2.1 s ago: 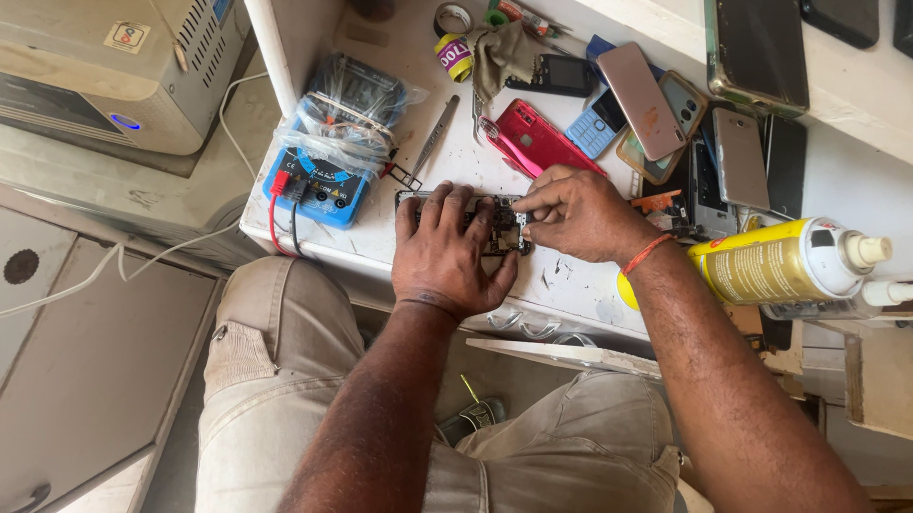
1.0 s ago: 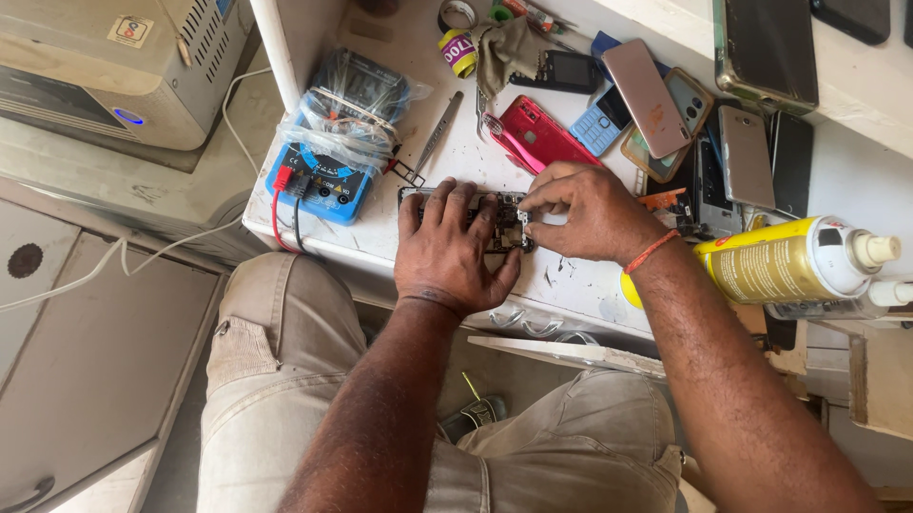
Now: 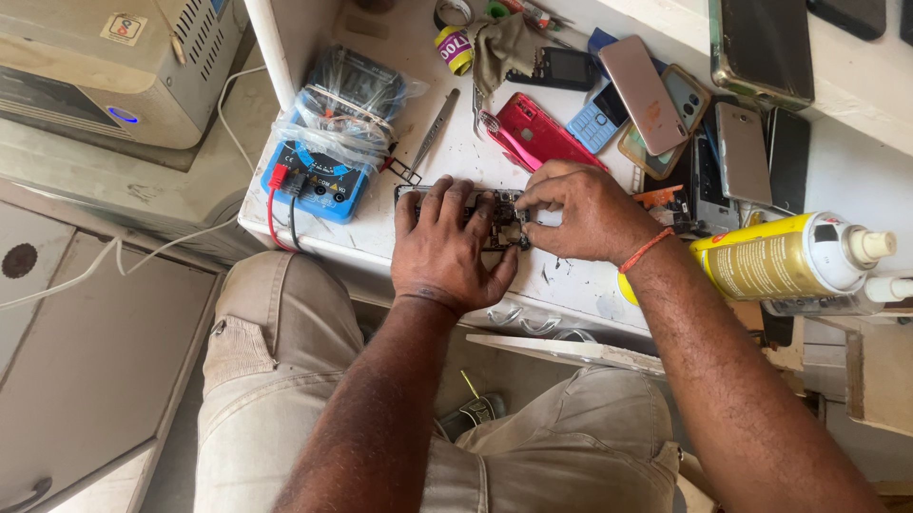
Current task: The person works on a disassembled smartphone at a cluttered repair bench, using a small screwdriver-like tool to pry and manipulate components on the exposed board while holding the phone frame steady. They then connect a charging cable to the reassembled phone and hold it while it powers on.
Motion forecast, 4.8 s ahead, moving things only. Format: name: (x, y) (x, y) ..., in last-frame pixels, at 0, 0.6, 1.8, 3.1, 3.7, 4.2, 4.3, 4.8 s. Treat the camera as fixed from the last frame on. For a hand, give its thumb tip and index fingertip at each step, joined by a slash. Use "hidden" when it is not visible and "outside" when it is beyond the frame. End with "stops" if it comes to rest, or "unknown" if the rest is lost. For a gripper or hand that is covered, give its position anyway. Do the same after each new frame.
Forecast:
left hand: (509, 253)/(483, 197) (512, 251)/(484, 194) (505, 275)/(510, 208) (501, 272)/(508, 206) (508, 275)/(514, 206) stops
right hand: (532, 232)/(521, 208) (530, 232)/(522, 208) (546, 205)/(541, 196) (555, 217)/(550, 213) (536, 202)/(531, 198) (532, 204)/(531, 199) (533, 203)/(531, 197) (576, 190)/(573, 177)

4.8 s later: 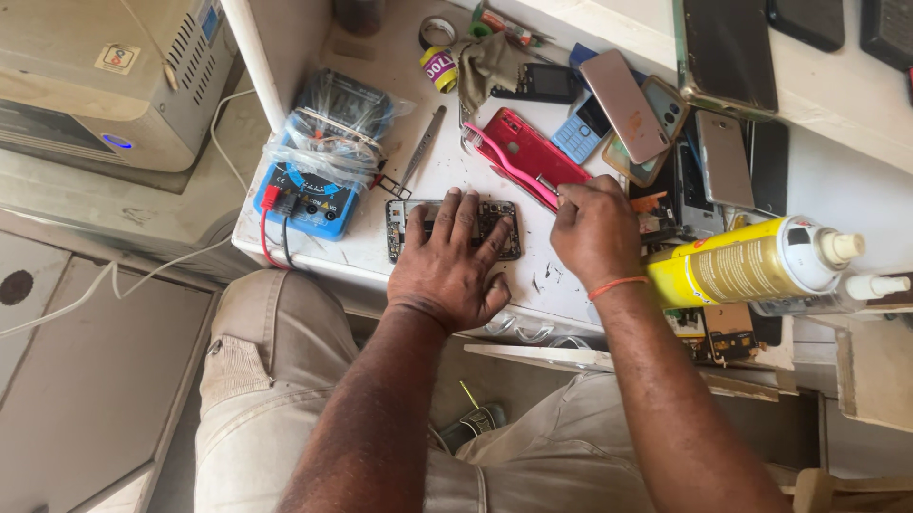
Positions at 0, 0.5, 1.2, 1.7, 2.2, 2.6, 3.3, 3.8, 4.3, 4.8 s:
small silver screwdriver: (552, 190) (558, 194) (589, 188) (589, 199) (568, 201) (555, 201) (549, 203) (532, 183) stops
right hand: (564, 199)/(561, 186) (552, 203)/(563, 195) (579, 188)/(591, 188) (568, 202)/(652, 168) (542, 205)/(609, 170) (532, 211)/(590, 172) (530, 211)/(584, 172) (518, 186)/(532, 149) (514, 189)/(534, 179) (515, 195)/(524, 176)

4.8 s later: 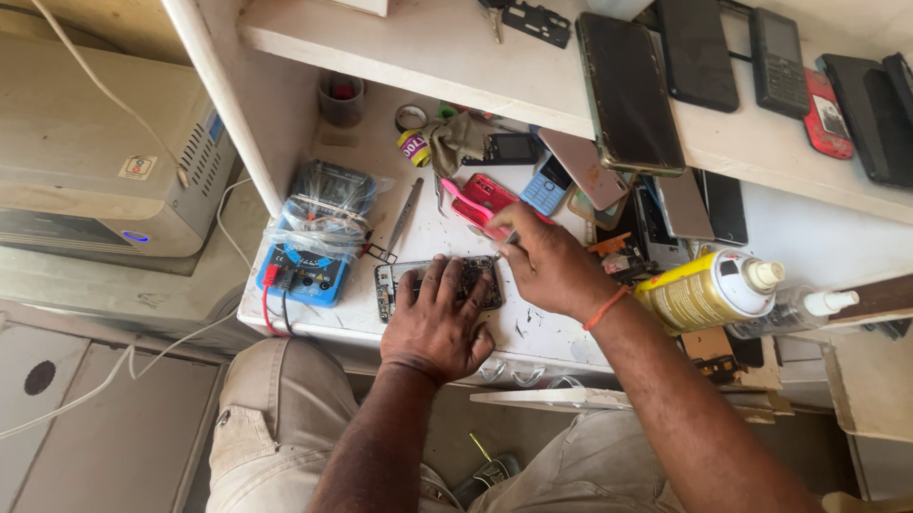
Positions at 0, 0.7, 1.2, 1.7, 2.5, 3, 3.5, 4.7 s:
small silver screwdriver: (509, 241) (507, 243) (518, 248) (527, 255) (553, 299) (544, 297) (538, 291) (522, 287)
left hand: (483, 331)/(482, 272) (483, 328)/(481, 271) (479, 330)/(467, 269) (478, 329)/(471, 279) (481, 326)/(464, 276) (482, 328)/(463, 276) (482, 327)/(465, 277) (482, 328)/(471, 285)
right hand: (493, 248)/(499, 231) (502, 245)/(506, 234) (510, 252)/(522, 210) (519, 258)/(531, 216) (535, 298)/(575, 266) (528, 297)/(565, 264) (518, 287)/(546, 254) (509, 287)/(522, 274)

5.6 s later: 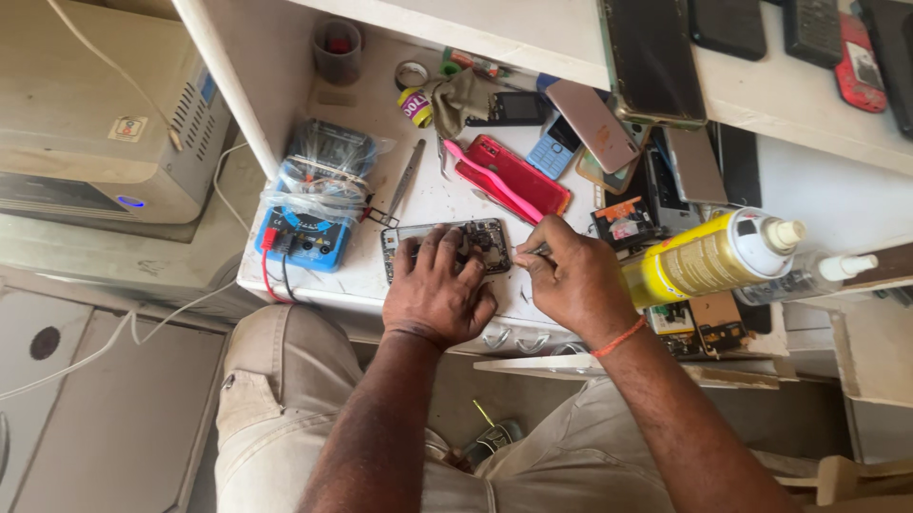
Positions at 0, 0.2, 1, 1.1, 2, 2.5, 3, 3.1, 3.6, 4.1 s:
small silver screwdriver: (532, 251) (536, 245) (528, 280) (526, 279) (523, 280) (531, 260) (526, 266) (525, 268) (528, 274) (579, 245)
right hand: (520, 253)/(532, 244) (525, 251)/(537, 227) (515, 281)/(517, 279) (515, 282)/(518, 279) (515, 281)/(511, 276) (520, 259)/(522, 250) (515, 263)/(514, 252) (515, 265)/(512, 253) (515, 268)/(511, 255) (584, 224)/(567, 221)

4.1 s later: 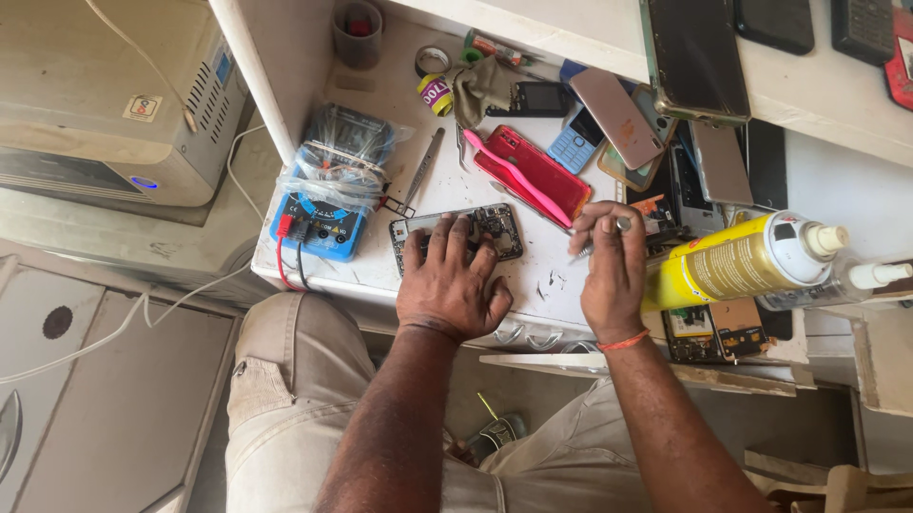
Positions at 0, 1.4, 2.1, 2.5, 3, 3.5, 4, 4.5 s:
small silver screwdriver: (596, 242) (571, 233) (570, 233) (566, 231) (564, 232) (553, 234) stops
right hand: (602, 221)/(585, 217) (559, 237)/(614, 206) (554, 239)/(610, 207) (541, 234)/(594, 202) (539, 229)/(570, 197) (537, 236)/(557, 220) (545, 245)/(558, 221) (536, 234)/(547, 206)

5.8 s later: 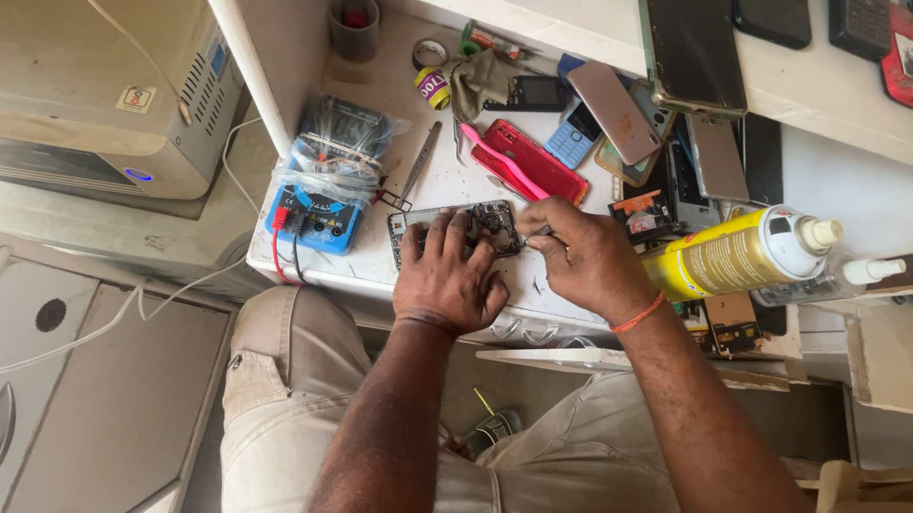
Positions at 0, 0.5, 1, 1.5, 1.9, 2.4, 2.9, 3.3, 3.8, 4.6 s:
small silver screwdriver: (541, 231) (611, 201) (549, 231) (545, 225) (533, 217) (529, 219) (536, 216) (532, 215) (531, 216) (590, 209)
right hand: (533, 239)/(528, 217) (592, 197)/(601, 159) (539, 239)/(541, 231) (538, 227)/(536, 222) (524, 222)/(523, 215) (522, 227)/(516, 219) (520, 223)/(518, 214) (518, 221)/(516, 212) (518, 220)/(519, 214) (564, 213)/(592, 184)

